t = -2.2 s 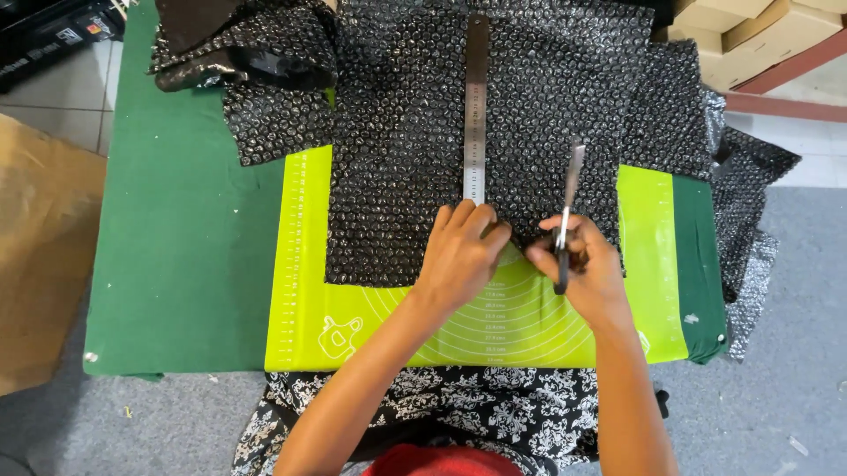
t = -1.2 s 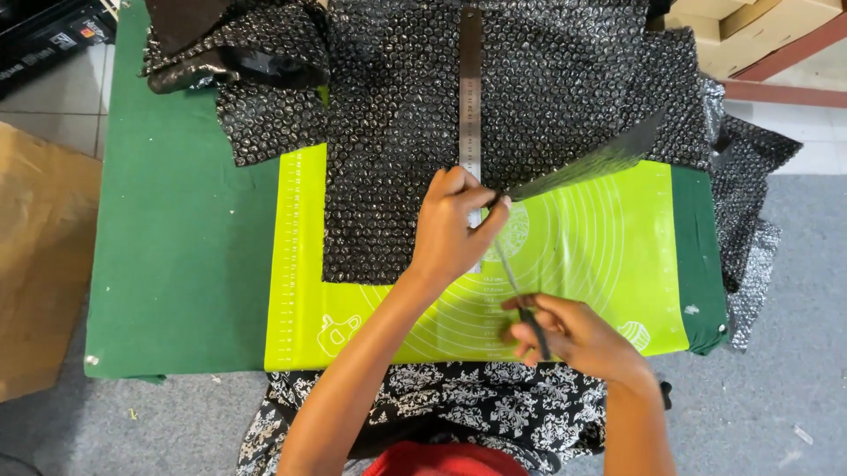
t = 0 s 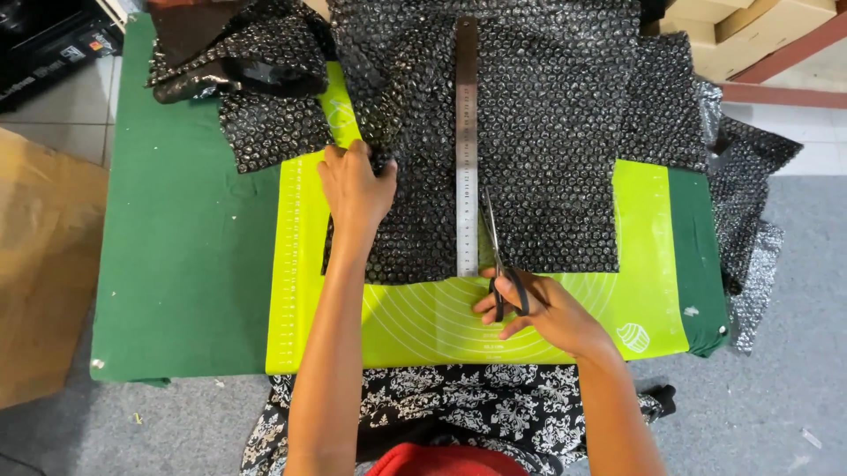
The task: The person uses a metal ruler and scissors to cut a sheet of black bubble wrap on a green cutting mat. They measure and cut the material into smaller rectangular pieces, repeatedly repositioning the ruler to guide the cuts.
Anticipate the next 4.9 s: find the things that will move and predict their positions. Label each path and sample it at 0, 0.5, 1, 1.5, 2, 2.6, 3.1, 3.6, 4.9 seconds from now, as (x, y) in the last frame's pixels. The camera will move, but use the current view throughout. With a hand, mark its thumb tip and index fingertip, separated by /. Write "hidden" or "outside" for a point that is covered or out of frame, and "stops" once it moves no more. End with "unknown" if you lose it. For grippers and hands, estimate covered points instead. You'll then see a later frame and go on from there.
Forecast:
black-handled scissors: (499, 258) (501, 258) (502, 254) (507, 253) (503, 252) (496, 244) (494, 241) (492, 240) (481, 228)
large black bubble wrap sheet: (483, 135) (497, 133) (505, 133) (509, 132) (505, 131) (500, 132) (498, 133) stops
left hand: (392, 169)/(364, 159) (452, 185)/(410, 166) (471, 196)/(433, 170) (470, 194)/(441, 177) (463, 189)/(436, 170) (466, 182)/(438, 160) (464, 195)/(435, 167) (450, 194)/(428, 158) (449, 189)/(429, 162)
right hand: (494, 280)/(482, 281) (502, 277)/(487, 286) (501, 273)/(485, 279) (509, 271)/(487, 274) (506, 270)/(486, 275) (497, 262)/(479, 267) (498, 261)/(479, 265) (495, 259)/(476, 265) (482, 248)/(466, 263)

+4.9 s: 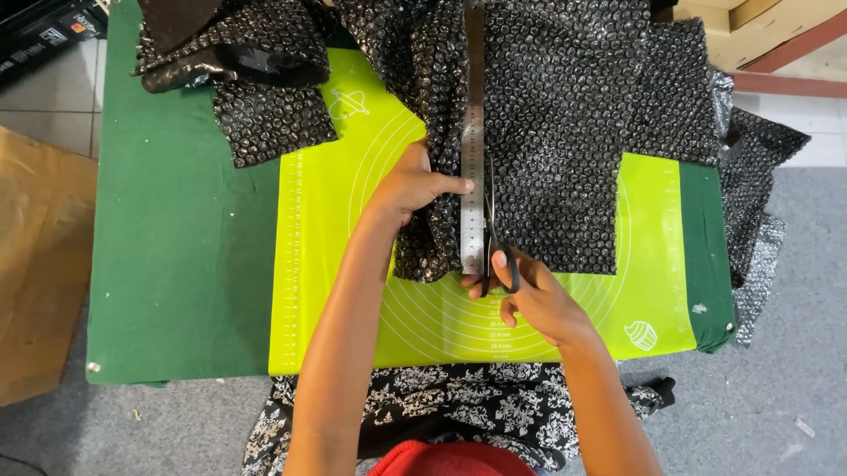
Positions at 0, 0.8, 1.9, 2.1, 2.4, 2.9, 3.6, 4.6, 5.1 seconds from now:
black-handled scissors: (492, 227) (490, 222) (489, 223) (488, 225) (488, 225) (488, 224) (489, 223) (490, 217) (489, 207)
right hand: (494, 250)/(475, 263) (488, 242)/(473, 260) (488, 243)/(472, 261) (485, 245)/(469, 260) (486, 246)/(469, 263) (486, 246)/(472, 263) (487, 245)/(473, 264) (489, 238)/(474, 238) (490, 231)/(477, 250)

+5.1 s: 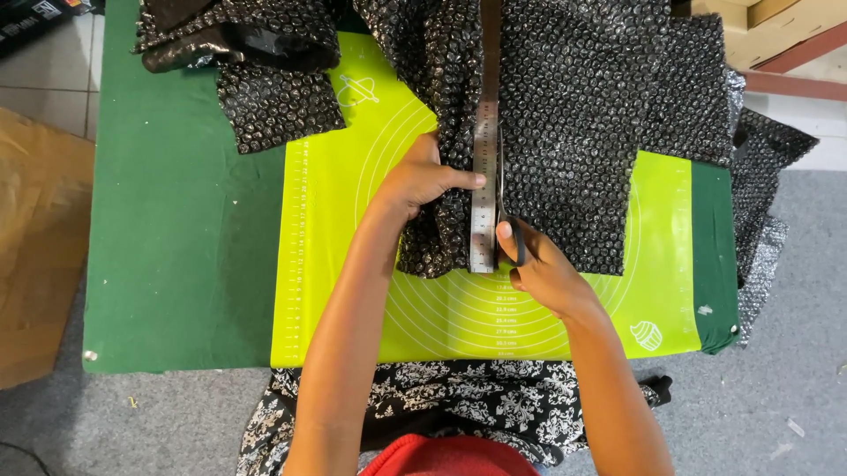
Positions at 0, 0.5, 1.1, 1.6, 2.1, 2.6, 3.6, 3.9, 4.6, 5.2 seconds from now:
black-handled scissors: (502, 202) (501, 201) (501, 200) (501, 202) (502, 201) (507, 198) (501, 184) stops
right hand: (503, 227)/(487, 246) (489, 213)/(476, 239) (492, 213)/(481, 237) (490, 223)/(480, 236) (496, 220)/(478, 232) (514, 221)/(486, 237) (496, 194)/(486, 226) (490, 196)/(479, 221) (499, 202)/(486, 228) (498, 191)/(490, 225)

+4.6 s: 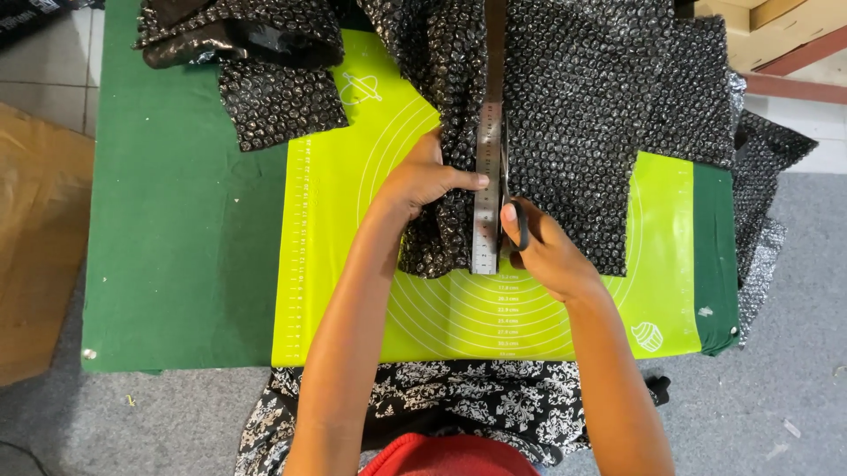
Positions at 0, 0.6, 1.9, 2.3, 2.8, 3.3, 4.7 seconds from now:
black-handled scissors: (507, 186) (508, 183) (503, 176) (503, 173) (506, 170) stops
large black bubble wrap sheet: (516, 123) (516, 121) (516, 121) (515, 120) (519, 100) (524, 87) (526, 84)
right hand: (505, 203)/(490, 229) (504, 192)/(494, 225) (492, 177)/(485, 209) (491, 175)/(485, 211) (491, 186)/(482, 215) (497, 184)/(485, 213) (514, 183)/(501, 215)

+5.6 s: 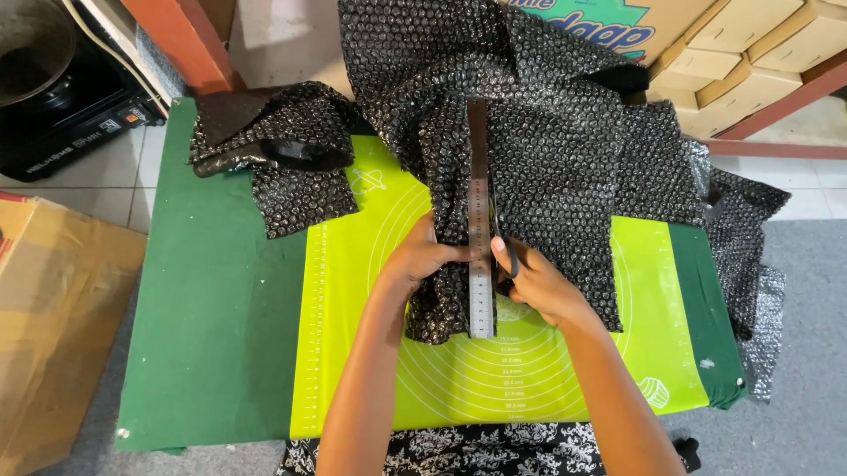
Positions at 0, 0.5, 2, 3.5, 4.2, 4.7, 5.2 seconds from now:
black-handled scissors: (498, 230) (496, 230) (494, 229) (494, 231) (533, 286) (521, 304) (486, 324)
metal ruler: (479, 216) (479, 215) (478, 215) (477, 214) (472, 211) (467, 204) (467, 203)
left hand: (485, 253)/(456, 211) (477, 252)/(455, 212) (474, 250)/(456, 212) (475, 251)/(456, 204) (453, 251)/(433, 207) (436, 235)/(400, 189) (455, 311)/(446, 285)
right hand: (492, 237)/(482, 264) (493, 233)/(481, 263) (486, 233)/(477, 246) (486, 235)/(481, 240) (530, 335)/(532, 310) (530, 342)/(534, 308) (494, 345)/(506, 318)

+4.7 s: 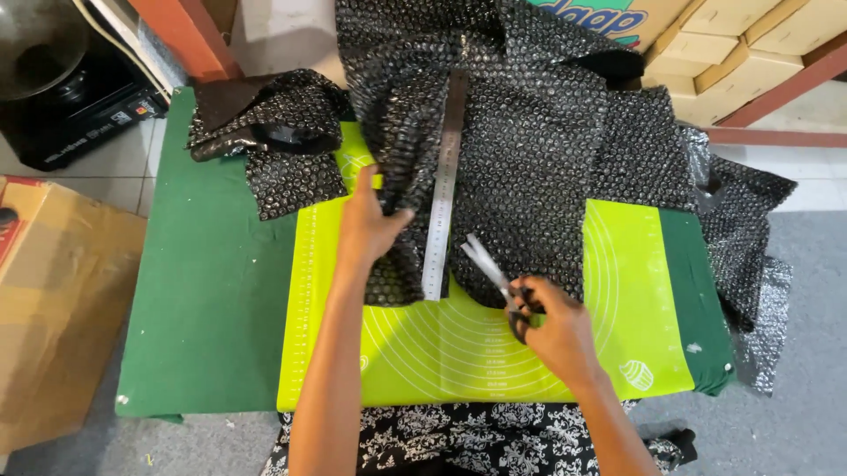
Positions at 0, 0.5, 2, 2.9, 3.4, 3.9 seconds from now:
black-handled scissors: (502, 284) (466, 303) (645, 270) (655, 266) stops
metal ruler: (446, 185) (445, 183) (519, 189) (590, 194) (584, 203) (585, 201)
left hand: (416, 215)/(381, 170) (434, 289)/(424, 263) (503, 287)/(504, 280) (578, 311)/(567, 275) (580, 324)/(570, 278) (571, 324)/(565, 273)
right hand: (509, 321)/(512, 287) (474, 324)/(484, 296) (658, 299)/(669, 280) (591, 243)/(587, 232) (588, 250)/(583, 238) (585, 248)/(584, 235)

